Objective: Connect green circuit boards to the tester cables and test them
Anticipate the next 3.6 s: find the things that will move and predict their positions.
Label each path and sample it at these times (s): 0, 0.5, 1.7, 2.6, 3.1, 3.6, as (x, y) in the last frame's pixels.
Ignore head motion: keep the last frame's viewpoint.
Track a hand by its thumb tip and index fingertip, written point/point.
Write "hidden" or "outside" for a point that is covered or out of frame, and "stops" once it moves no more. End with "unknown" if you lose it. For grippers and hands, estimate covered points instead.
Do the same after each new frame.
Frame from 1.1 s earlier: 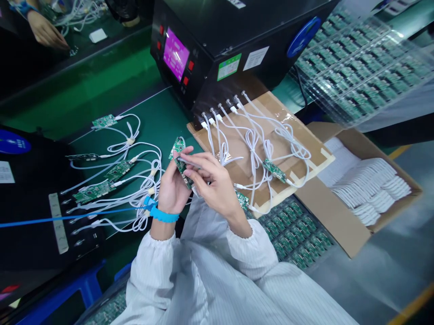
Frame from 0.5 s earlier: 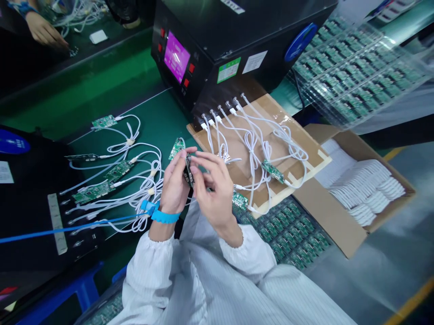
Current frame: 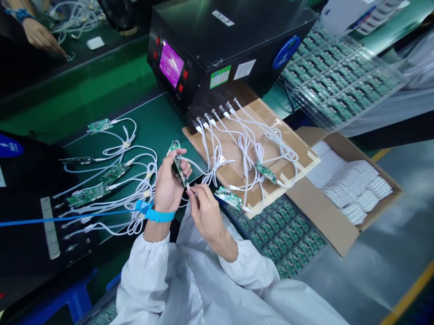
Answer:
green circuit board: (180, 172) (186, 158) (181, 155) stops
green circuit board: hidden (145, 173) (200, 176) (212, 170) stops
white tester cable: (189, 192) (189, 181) hidden hidden hidden hidden
white tester cable: (244, 155) (244, 155) (249, 154) (254, 153) stops
left hand: (175, 147)/(184, 152) (118, 150)/(143, 147) (192, 165)/(194, 160) (204, 160)/(205, 157) (204, 160)/(205, 157) (211, 165)/(206, 156)
right hand: (190, 191)/(184, 191) (190, 182)/(188, 183) (250, 191)/(237, 188) (252, 184)/(244, 181) stops

